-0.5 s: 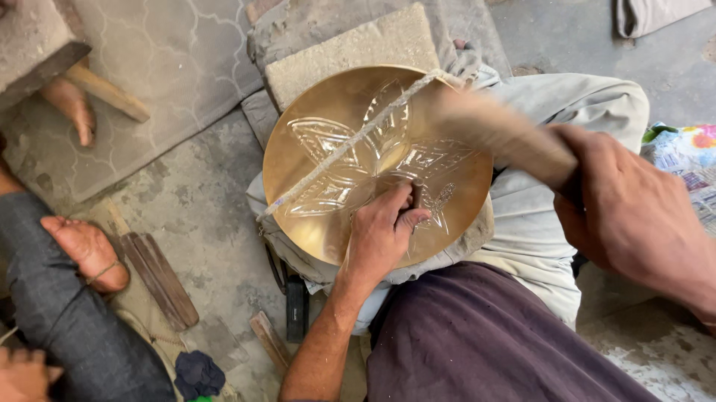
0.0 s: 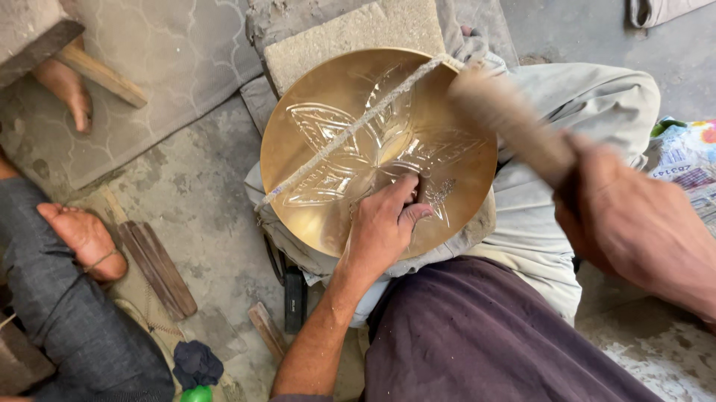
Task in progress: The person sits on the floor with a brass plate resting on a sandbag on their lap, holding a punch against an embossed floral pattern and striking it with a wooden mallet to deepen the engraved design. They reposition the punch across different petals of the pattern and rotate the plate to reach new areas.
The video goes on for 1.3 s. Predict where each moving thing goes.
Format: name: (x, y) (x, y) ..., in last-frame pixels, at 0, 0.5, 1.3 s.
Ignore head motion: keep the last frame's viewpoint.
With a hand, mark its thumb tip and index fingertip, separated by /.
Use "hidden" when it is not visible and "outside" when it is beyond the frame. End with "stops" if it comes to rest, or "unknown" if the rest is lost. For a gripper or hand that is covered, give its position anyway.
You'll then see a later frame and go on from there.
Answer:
wooden mallet stick: (520, 132) (497, 188) (515, 166)
right hand: (567, 195)/(574, 144) (572, 216)/(577, 170) (566, 219)/(564, 178)

